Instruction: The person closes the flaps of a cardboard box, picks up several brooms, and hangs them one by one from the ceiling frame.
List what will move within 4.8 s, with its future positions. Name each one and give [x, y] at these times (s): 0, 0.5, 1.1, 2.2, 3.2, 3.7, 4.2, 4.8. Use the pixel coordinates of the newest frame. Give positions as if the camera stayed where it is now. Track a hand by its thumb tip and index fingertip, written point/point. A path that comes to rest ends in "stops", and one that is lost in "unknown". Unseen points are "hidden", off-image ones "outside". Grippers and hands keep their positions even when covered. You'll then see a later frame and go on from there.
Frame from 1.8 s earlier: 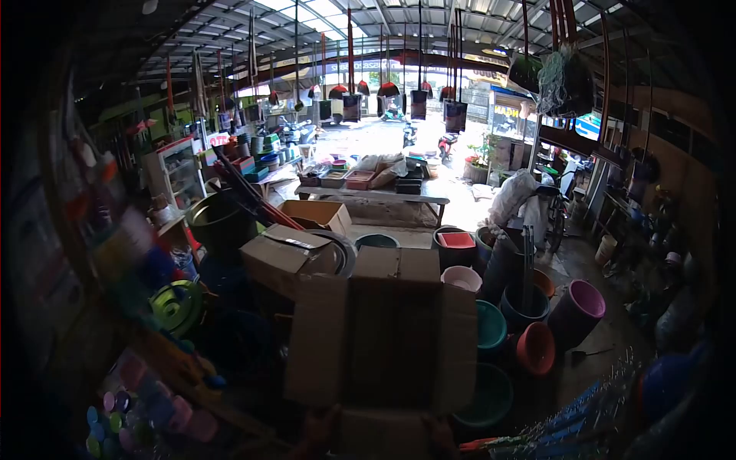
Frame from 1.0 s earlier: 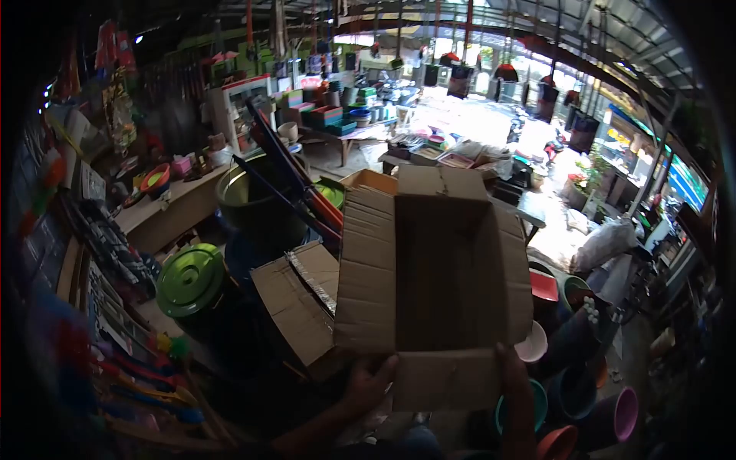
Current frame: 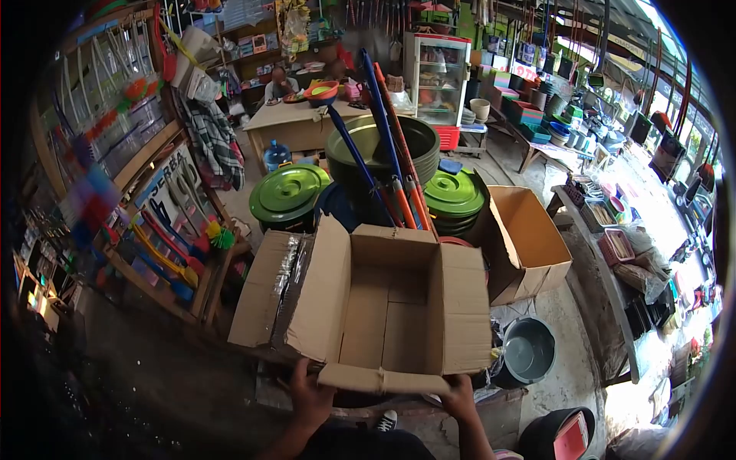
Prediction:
brown cardboard box with red print: [389, 310] [391, 306] [393, 292] [387, 304] stops
left hand: [340, 377]/[322, 359] [331, 309]/[322, 277] [371, 236]/[356, 212] [354, 375]/[341, 345] [338, 372]/[328, 347] [351, 413]/[349, 397] [421, 429]/[429, 422] [472, 353]/[466, 343]
right hand: [429, 384]/[433, 374] [431, 370]/[441, 360] [432, 373]/[435, 359] [422, 381]/[427, 354] [423, 371]/[424, 348] [408, 419]/[426, 402] [433, 433]/[437, 424] [481, 355]/[480, 345]

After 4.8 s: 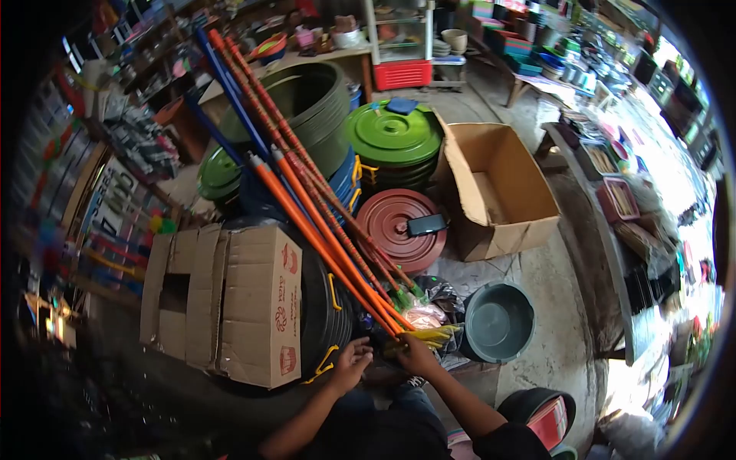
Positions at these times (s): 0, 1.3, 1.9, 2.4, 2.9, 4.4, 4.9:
orange-handled broom with yellow head: [345, 247] [457, 197] [668, 293] hidden hidden hidden hidden
orange-handled broom with yellow head: [325, 253] [320, 212] [574, 219] [698, 337] hidden hidden hidden
left hand: [370, 357]/[369, 341] [393, 316]/[394, 311] [541, 352]/[537, 349] [630, 389]/[630, 384] [669, 402]/[667, 401] unknown
right hand: [395, 353]/[399, 339] [454, 314]/[463, 284] [571, 401]/[590, 390] [624, 427]/[629, 424] [661, 406]/[661, 411] unknown

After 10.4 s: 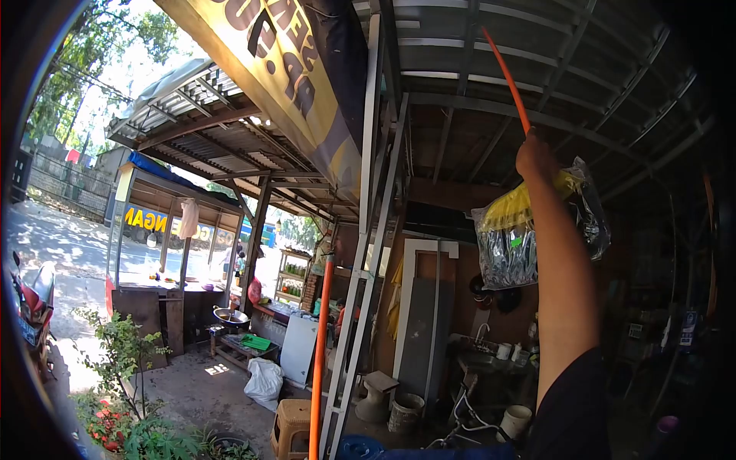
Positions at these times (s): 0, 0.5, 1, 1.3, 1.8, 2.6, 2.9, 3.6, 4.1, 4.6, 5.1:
orange-handled broom with yellow head: hidden hidden [495, 188] [485, 205] [485, 205] [522, 199] [511, 188] [493, 177] [489, 181] stops
orange-handled broom with yellow head: hidden hidden [344, 367] [378, 360] [408, 378] [557, 235] [555, 151] [543, 111] [539, 111] [542, 110] [545, 103]

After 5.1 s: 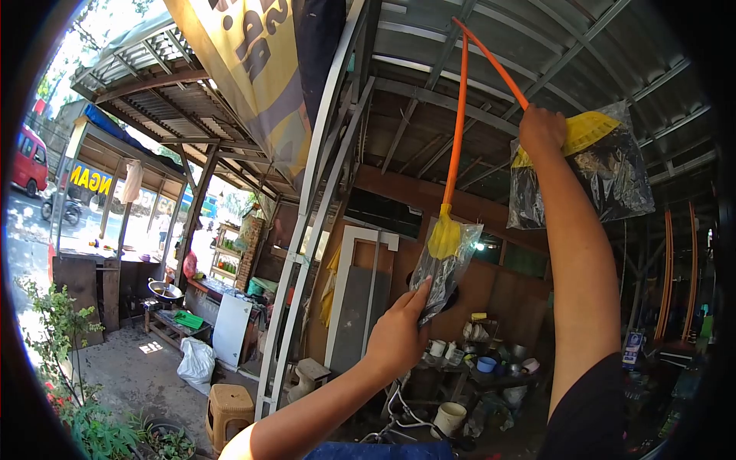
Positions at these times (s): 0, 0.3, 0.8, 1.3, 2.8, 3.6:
orange-handled broom with yellow head: [453, 178] [450, 176] [451, 173] [447, 171] [439, 174] [464, 192]
orange-handled broom with yellow head: [526, 107] [527, 103] [527, 96] [526, 87] [541, 86] [518, 160]
right hand: [531, 122]/[534, 118] [531, 119]/[535, 115] [529, 112]/[533, 111] [531, 104]/[531, 104] [549, 101]/[550, 101] [516, 172]/[524, 173]

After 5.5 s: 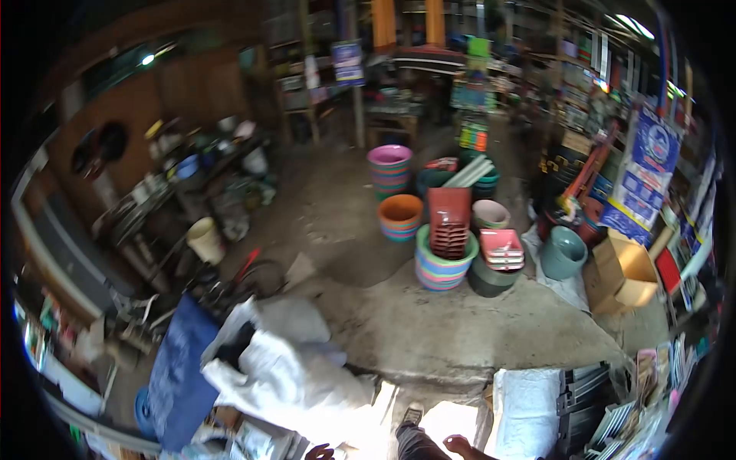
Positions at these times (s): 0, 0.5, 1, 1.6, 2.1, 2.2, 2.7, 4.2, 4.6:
orange-handled broom with yellow head: hidden hidden hidden hidden hidden hidden [579, 174] [584, 173] [589, 163]
orange-handled broom with yellow head: hidden hidden hidden hidden hidden hidden [582, 176] [586, 173] [602, 169]

